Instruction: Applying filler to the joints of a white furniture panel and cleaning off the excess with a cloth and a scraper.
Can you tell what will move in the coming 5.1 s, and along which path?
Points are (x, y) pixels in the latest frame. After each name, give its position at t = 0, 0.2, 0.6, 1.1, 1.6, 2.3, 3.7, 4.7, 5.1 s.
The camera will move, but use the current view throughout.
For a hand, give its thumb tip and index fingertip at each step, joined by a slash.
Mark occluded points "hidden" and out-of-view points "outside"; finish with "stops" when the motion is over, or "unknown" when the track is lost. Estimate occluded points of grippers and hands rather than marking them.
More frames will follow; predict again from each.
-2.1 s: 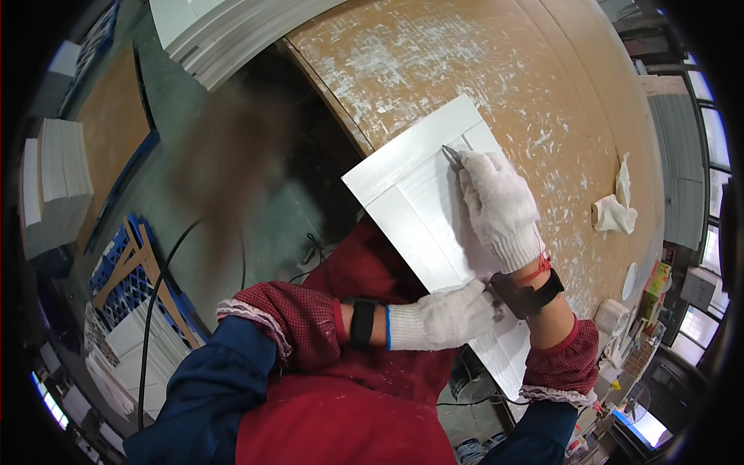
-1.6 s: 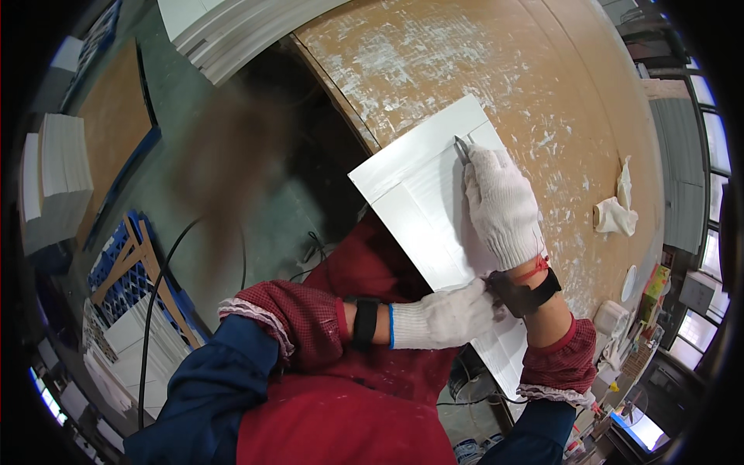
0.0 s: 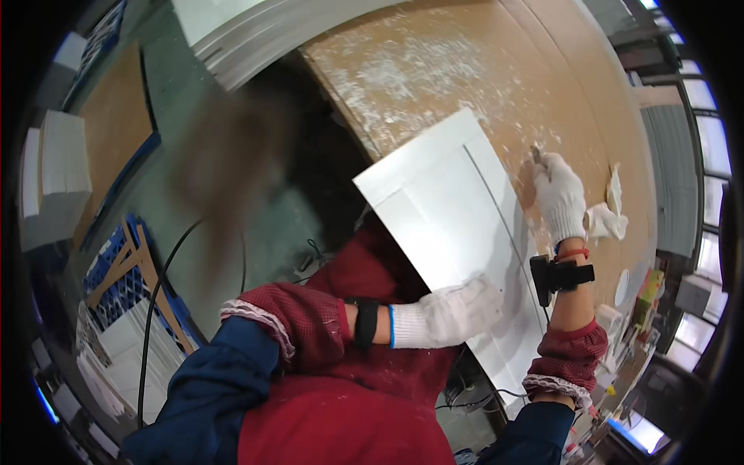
white furniture panel: (467, 256) (473, 263) (485, 280) (482, 281) (496, 301) (472, 285) (455, 261) (476, 289) (471, 287)
thin metal scraper blade: (537, 157) (557, 225) (448, 286) (509, 387) (492, 368) (539, 331) hidden (564, 335) (539, 375)
left hand: (468, 322)/(495, 304) (455, 307)/(484, 299) (379, 218)/(407, 178) (412, 283)/(463, 264) (467, 325)/(491, 329) (435, 306)/(459, 312) (447, 310)/(468, 312) (437, 291)/(464, 295) (433, 283)/(462, 284)
right hand: (533, 164)/(534, 162) (554, 238)/(555, 232) (448, 309)/(456, 299) (502, 390)/(509, 387) (489, 379)/(497, 373) (538, 346)/(541, 340) (532, 320)/(533, 312) (558, 349)/(563, 339) (542, 386)/(550, 378)

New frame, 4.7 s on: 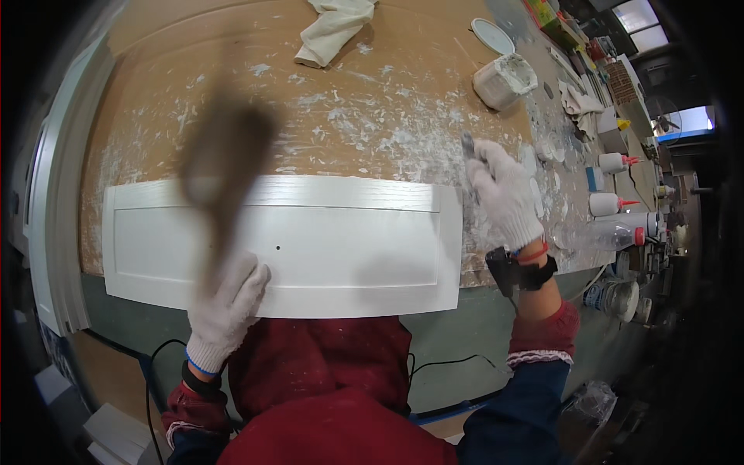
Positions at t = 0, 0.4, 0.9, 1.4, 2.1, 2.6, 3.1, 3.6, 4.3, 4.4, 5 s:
white furniture panel: (279, 246) (280, 247) (289, 243) (283, 241) (292, 240) stops
thin metal scraper blade: (468, 148) (503, 208) (506, 223) stops
small blue plastic scraper: (490, 164) (490, 164) (490, 164) (527, 157) (562, 152) (554, 154) (554, 153) (564, 154) (544, 195) (545, 197) (554, 198)
left hand: (249, 288)/(258, 271) (235, 289)/(242, 268) (313, 286)/(332, 273) (323, 286)/(342, 271) (347, 288)/(364, 275) stops
right hand: (470, 170)/(470, 152) (509, 221)/(513, 201) (521, 246)/(525, 229) (492, 178)/(481, 150) (567, 157)/(574, 141) (554, 156)/(558, 143) (554, 156)/(556, 145) (569, 160)/(572, 147) (552, 204)/(553, 180) (551, 205)/(551, 181) (556, 205)/(559, 183)

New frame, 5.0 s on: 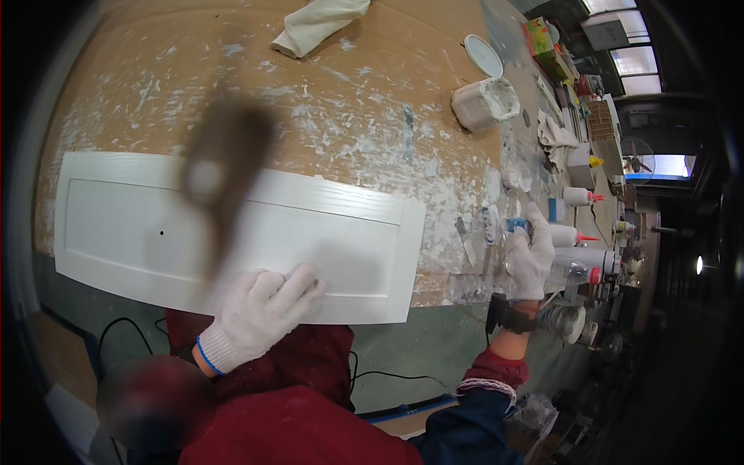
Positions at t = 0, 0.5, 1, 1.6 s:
small blue plastic scraper: (516, 224) (519, 229) (504, 212) (450, 206)
right hand: (517, 231)/(524, 210) (515, 236)/(523, 218) (507, 220)/(512, 198) (455, 213)/(462, 186)

